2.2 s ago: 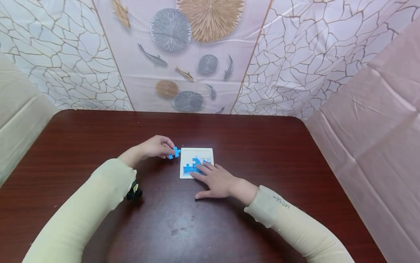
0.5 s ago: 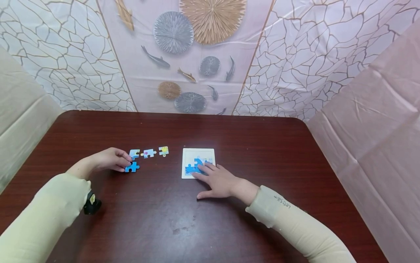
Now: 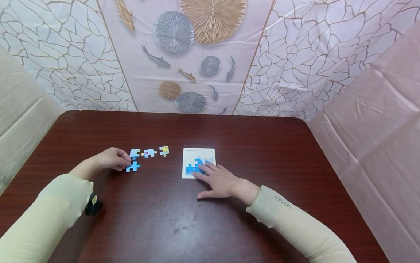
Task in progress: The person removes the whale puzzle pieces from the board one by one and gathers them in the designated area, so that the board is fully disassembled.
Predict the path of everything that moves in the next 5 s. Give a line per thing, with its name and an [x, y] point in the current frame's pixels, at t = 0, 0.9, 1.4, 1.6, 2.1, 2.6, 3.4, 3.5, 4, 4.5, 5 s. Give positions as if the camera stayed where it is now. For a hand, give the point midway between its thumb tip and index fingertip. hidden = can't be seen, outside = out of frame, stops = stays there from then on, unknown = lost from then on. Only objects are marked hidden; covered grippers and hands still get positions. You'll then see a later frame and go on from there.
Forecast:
blue whale-back puzzle piece: [199, 162] [199, 162] [199, 162] [199, 162] [199, 162] [199, 162] [199, 162] [200, 162] [199, 161] [191, 150] [175, 150]
left hand: [137, 163] [175, 148] [198, 155] [197, 156] [198, 155] [201, 155] [203, 158] [203, 158] [204, 155] [194, 145] [178, 144]

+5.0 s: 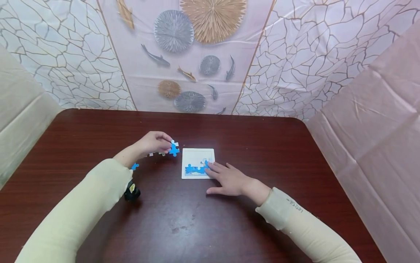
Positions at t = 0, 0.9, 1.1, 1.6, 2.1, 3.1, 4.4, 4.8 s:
blue whale-back puzzle piece: [174, 149] [154, 158] [151, 162] [148, 165] stops
left hand: [177, 144] [158, 152] [155, 155] [153, 157] [153, 157] [181, 151] [207, 159] [208, 159]

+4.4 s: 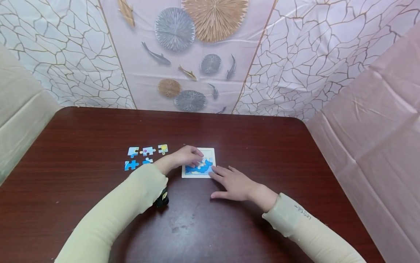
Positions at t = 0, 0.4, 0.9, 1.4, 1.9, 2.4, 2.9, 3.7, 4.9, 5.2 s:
whale-tail puzzle piece: [208, 161] [208, 161] [208, 160] [195, 151] [177, 151] [165, 156] [163, 161] stops
left hand: [207, 158] [208, 158] [209, 156] [196, 148] [179, 148] [166, 154] [164, 159] [167, 152] [194, 160] [194, 160]

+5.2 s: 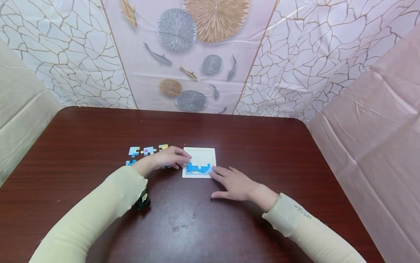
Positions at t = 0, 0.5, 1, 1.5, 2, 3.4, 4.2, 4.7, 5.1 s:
whale-chin corner puzzle piece: [190, 169] [190, 168] [191, 169] [191, 169] [191, 169] [157, 164] [140, 172] [134, 176] [132, 178]
left hand: [195, 160] [196, 162] [195, 165] [195, 165] [196, 165] [162, 160] [144, 166] [139, 170] [137, 171]

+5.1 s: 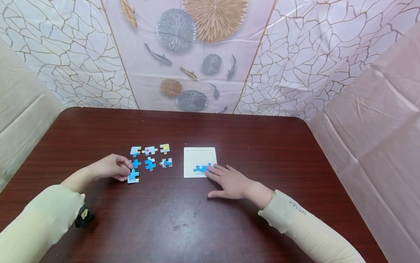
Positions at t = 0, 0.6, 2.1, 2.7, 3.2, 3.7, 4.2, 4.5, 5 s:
whale-belly puzzle piece: [200, 169] [200, 169] [200, 169] [201, 169] [202, 169] [200, 165] [192, 162] [186, 162] [176, 162]
left hand: [138, 171] [140, 165] [199, 165] [202, 166] [203, 166] [200, 162] [193, 159] [188, 158] [178, 159]

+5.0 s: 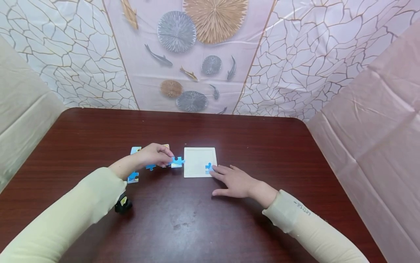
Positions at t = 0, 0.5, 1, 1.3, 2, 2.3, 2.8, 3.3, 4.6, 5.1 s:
whale-belly puzzle piece: [177, 162] [164, 165] [158, 170] [155, 174] [152, 176] [151, 176] [151, 176] hidden hidden hidden
left hand: [178, 159] [166, 162] [159, 167] [157, 170] [154, 171] [154, 168] [180, 160] [203, 161] [215, 162] [212, 162]

